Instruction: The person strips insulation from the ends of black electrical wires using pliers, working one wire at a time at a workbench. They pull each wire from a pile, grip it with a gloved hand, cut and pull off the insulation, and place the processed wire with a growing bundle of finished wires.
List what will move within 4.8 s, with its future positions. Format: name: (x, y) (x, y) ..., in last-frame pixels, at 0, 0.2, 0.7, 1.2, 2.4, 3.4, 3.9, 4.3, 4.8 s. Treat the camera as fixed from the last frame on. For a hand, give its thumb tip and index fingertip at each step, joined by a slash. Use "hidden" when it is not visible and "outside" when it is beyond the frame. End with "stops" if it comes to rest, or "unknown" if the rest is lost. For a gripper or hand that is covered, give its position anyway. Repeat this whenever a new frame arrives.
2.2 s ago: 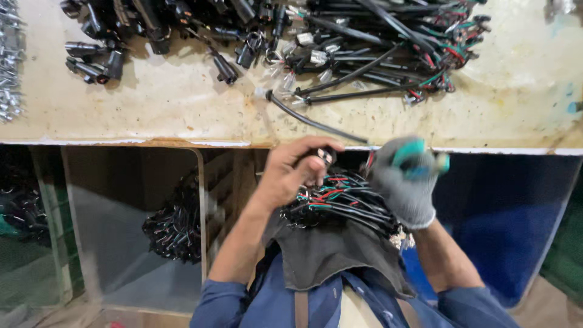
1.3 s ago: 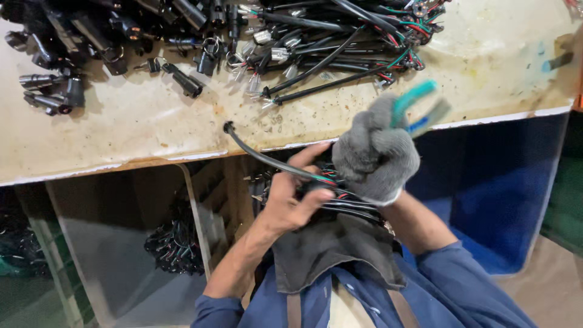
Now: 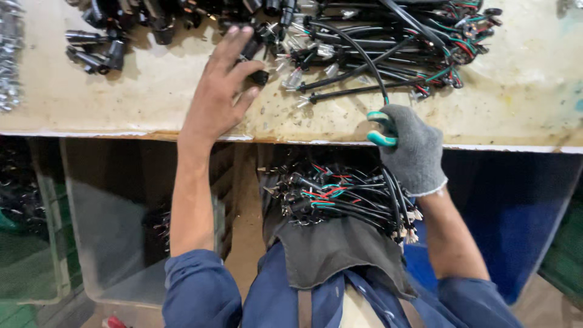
teal-handled pliers: (386, 130) (388, 126) (391, 176) (443, 151) (423, 126) (397, 145) (418, 109) (388, 176) (430, 124)
black sleeved wire: (361, 52) (362, 52) (335, 101) (331, 104) hidden hidden hidden hidden hidden
black lock barrel: (253, 73) (248, 88) (335, 174) (332, 180) hidden hidden hidden hidden hidden
black sleeved wire: (359, 89) (359, 89) (359, 89) (359, 89) (337, 130) (342, 123) (328, 107) (305, 111) (323, 132)
black lock barrel: (252, 44) (252, 44) (252, 44) (252, 44) (237, 55) (292, 116) (332, 159) (339, 167) hidden
left hand: (254, 91)/(257, 72) (258, 99)/(254, 81) (344, 178)/(347, 160) (334, 181)/(335, 165) (243, 59)/(226, 45) (308, 110)/(304, 106) (334, 164)/(345, 150) (353, 172)/(351, 153) (347, 195)/(370, 159)
right hand: (375, 133)/(385, 112) (382, 129)/(392, 115) (351, 174)/(354, 172) (398, 158)/(403, 159) (415, 119)/(414, 101) (391, 137)/(398, 126) (384, 128)/(389, 118) (373, 163)/(372, 161) (391, 123)/(395, 120)

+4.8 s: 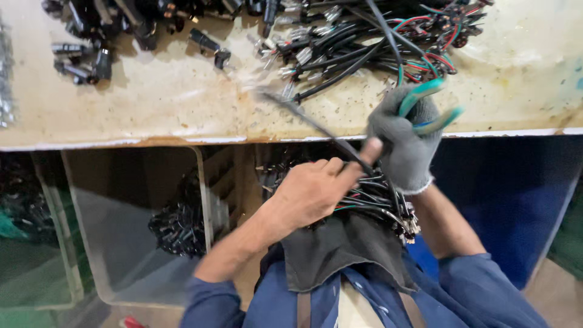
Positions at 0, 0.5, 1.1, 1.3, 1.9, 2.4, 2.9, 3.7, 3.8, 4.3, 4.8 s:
teal-handled pliers: (423, 111) (373, 86) (411, 148) (346, 200) (447, 124) (370, 65) (405, 71) (433, 79) (401, 106) (420, 96) (379, 153)
black sleeved wire: (387, 32) (375, 16) (354, 68) (334, 76) (339, 74) (321, 59) (325, 64) hidden hidden hidden hidden
black lock barrel: hidden hidden (323, 146) (331, 160) (329, 165) (324, 149) (321, 151) hidden hidden hidden hidden
black sleeved wire: hidden (398, 41) (398, 41) (398, 41) (398, 41) (398, 41) (398, 41) (398, 39) (395, 42) (382, 58) (350, 83)
black lock barrel: hidden hidden (249, 35) (249, 35) (249, 35) (249, 35) (249, 35) (249, 35) (249, 35) (333, 137) (337, 147)
left hand: (344, 189)/(365, 151) (289, 6)/outside (325, 159)/(330, 136) (341, 169)/(343, 142) (343, 175)/(341, 147) (337, 158)/(334, 140) (336, 160)/(332, 138) (278, 79)/(267, 52) (237, 45)/(230, 16) (344, 144)/(346, 129) (346, 148)/(353, 135)
right hand: (383, 114)/(387, 109) (376, 93)/(388, 86) (373, 141)/(377, 136) (354, 183)/(349, 172) (393, 128)/(393, 132) (342, 94)/(346, 90) (370, 102)/(374, 98) (430, 72)/(437, 77) (403, 102)/(408, 98) (391, 111)/(396, 107) (359, 143)/(358, 135)

